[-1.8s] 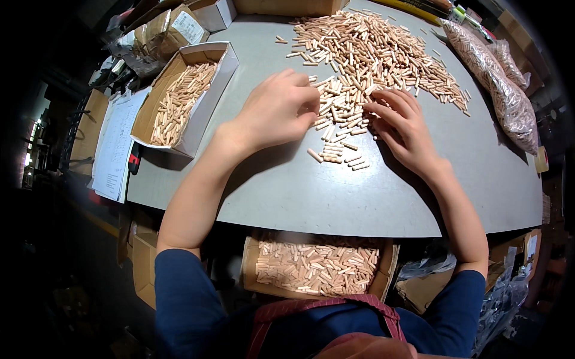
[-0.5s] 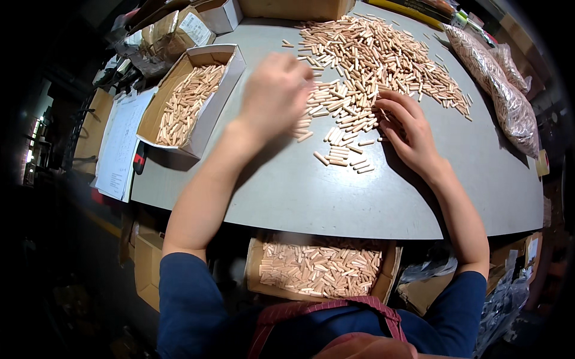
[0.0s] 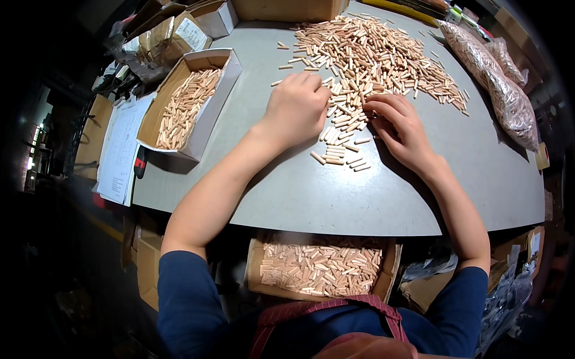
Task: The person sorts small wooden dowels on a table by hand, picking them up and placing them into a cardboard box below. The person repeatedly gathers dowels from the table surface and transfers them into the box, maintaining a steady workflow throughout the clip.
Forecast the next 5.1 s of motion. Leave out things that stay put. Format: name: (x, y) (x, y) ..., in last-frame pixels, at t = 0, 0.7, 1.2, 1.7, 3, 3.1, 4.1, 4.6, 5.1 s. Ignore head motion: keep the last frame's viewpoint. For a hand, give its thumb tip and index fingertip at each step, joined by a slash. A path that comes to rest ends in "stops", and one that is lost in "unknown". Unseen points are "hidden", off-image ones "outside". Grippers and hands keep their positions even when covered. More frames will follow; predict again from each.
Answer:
bunch of small wooden dowels: (343, 121) (335, 121) (338, 119) (355, 146) (363, 146) (362, 146) (357, 160) (364, 163) (357, 164)
left hand: (325, 102)/(323, 100) (275, 60)/(274, 54) (296, 78)/(291, 60) (358, 154)/(357, 108) (339, 129)/(348, 97) (337, 124)/(344, 92) (345, 130)/(349, 91) (343, 145)/(354, 108) (336, 127)/(337, 88)
right hand: (377, 123)/(369, 107) (378, 124)/(374, 99) (381, 112)/(382, 86) (367, 135)/(364, 100) (409, 100)/(405, 83) (410, 99)/(408, 81) (396, 110)/(393, 85) (390, 125)/(392, 84) (397, 120)/(405, 83)

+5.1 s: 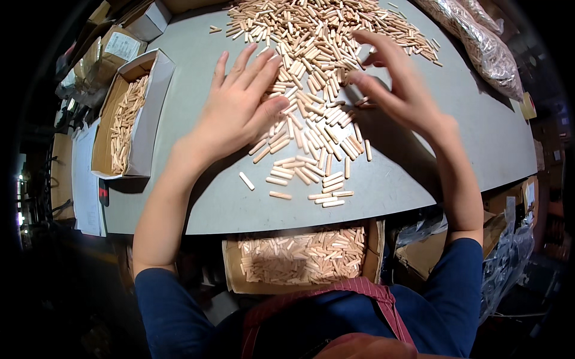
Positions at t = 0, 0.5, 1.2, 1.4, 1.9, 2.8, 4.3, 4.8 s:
bunch of small wooden dowels: (314, 139) (298, 137) (314, 156) (297, 140) (297, 140) (297, 149) (301, 159) (303, 152)
left hand: (282, 101)/(276, 58) (255, 76)/(243, 51) (305, 134)/(309, 119) (241, 62)/(247, 59) (156, 35)/(171, 30) (235, 116)/(219, 135) (269, 233)/(290, 226) (272, 114)/(272, 120)
right hand: (352, 79)/(356, 35) (347, 122)/(351, 110) (330, 137)/(339, 123) (349, 96)/(343, 83) (373, 80)/(364, 70) (378, 123)/(369, 130) (361, 221)/(342, 220) (345, 124)/(330, 123)

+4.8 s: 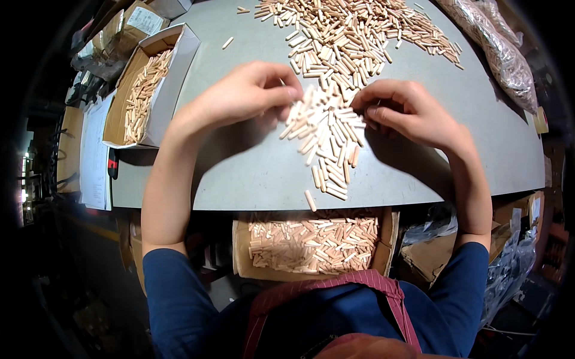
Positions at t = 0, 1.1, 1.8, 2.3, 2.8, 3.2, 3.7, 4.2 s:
bunch of small wooden dowels: (328, 135) (334, 158) hidden hidden hidden hidden hidden hidden
bunch of small wooden dowels: hidden hidden (336, 77) (313, 113) (335, 103) (319, 110) (322, 133) (326, 135)
left hand: (300, 95)/(298, 102) (314, 117)/(318, 123) (309, 74)/(307, 43) (304, 76)/(298, 42) (342, 133)/(333, 73) (292, 47)/(289, 35) (309, 72)/(302, 51) (313, 90)/(303, 50)
right hand: (370, 113)/(355, 111) (361, 128)/(347, 125) (362, 79)/(362, 49) (329, 162)/(319, 92) (387, 66)/(386, 36) (359, 94)/(343, 62) (383, 67)/(364, 47) (388, 113)/(378, 105)

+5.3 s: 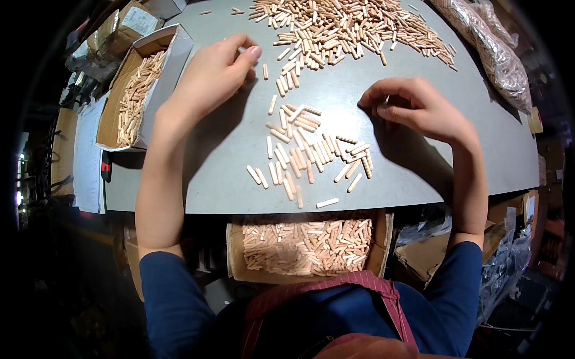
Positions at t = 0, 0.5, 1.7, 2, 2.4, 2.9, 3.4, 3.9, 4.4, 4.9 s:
bunch of small wooden dowels: (310, 153) (313, 163) (317, 174) (309, 230) hidden hidden hidden hidden hidden hidden
bunch of small wooden dowels: hidden hidden hidden hidden hidden hidden hidden (311, 46) (331, 92) (320, 111)
left hand: (260, 50)/(251, 59) (273, 216)/(277, 211) (313, 136)/(310, 142) (304, 220)/(306, 225) (260, 39)/(273, 44) (249, 40)/(253, 34) (239, 14)/(203, 13) (282, 13)/outside (313, 93)/(320, 59) (313, 142)/(291, 76)
right hand: (382, 113)/(365, 106) (370, 190)/(350, 191) (350, 148)/(330, 136) (352, 193)/(337, 196) (347, 115)/(335, 114) (352, 93)/(337, 86) (369, 53)/(365, 35) (364, 50)/(358, 39) (366, 59)/(359, 53) (327, 136)/(337, 75)

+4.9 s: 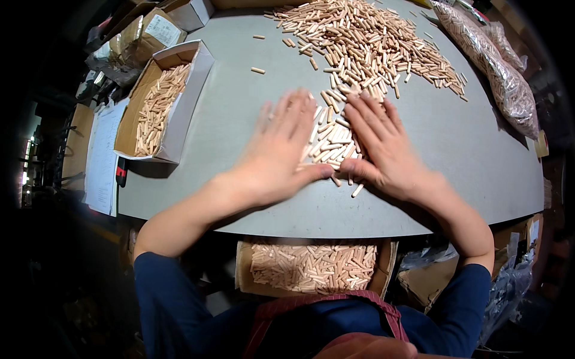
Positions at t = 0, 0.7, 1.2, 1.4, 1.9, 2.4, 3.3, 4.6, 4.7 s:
bunch of small wooden dowels: (334, 139) (336, 146) (334, 144) (329, 146) (329, 143) (330, 140) (328, 142) (333, 156) (333, 158)
left hand: (326, 170)/(309, 104) (326, 183)/(325, 111) (311, 126)/(292, 75) (277, 93)/(259, 65) (300, 117)/(310, 84) (316, 98)/(315, 83) (254, 64)/(257, 52) (281, 138)/(276, 152) (283, 144)/(278, 158)
right hand: (340, 165)/(353, 105) (334, 194)/(338, 117) (359, 142)/(368, 83) (374, 112)/(386, 69) (361, 125)/(366, 80) (369, 103)/(366, 87) (387, 94)/(380, 75) (397, 159)/(386, 152) (396, 164)/(384, 157)

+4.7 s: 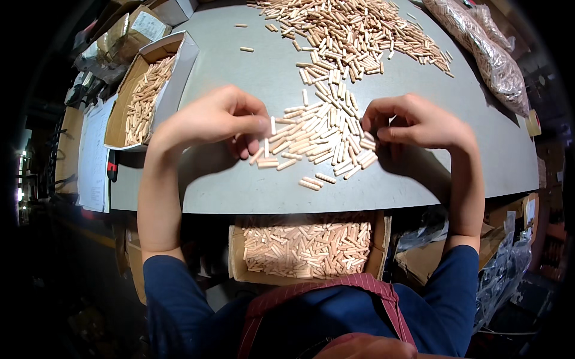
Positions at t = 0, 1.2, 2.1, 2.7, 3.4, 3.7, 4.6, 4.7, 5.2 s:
bunch of small wooden dowels: (319, 136) (320, 159) (321, 167) (316, 210) (323, 165) hidden hidden hidden hidden
bunch of small wooden dowels: hidden hidden hidden hidden hidden (323, 82) (313, 89) (310, 98) (304, 125)
left hand: (267, 124)/(263, 139) (273, 142)/(278, 152) (293, 118)/(306, 117) (290, 197)/(297, 208) (306, 152)/(322, 145) (313, 213)/(323, 215) (281, 79)/(285, 70) stops
right hand: (382, 138)/(370, 132) (376, 145)/(360, 147) (361, 120)/(339, 111) (361, 206)/(340, 207) (354, 144)/(336, 139) (350, 176)/(334, 174) (323, 131)/(316, 73) (321, 141)/(312, 81) (322, 157)/(306, 98)

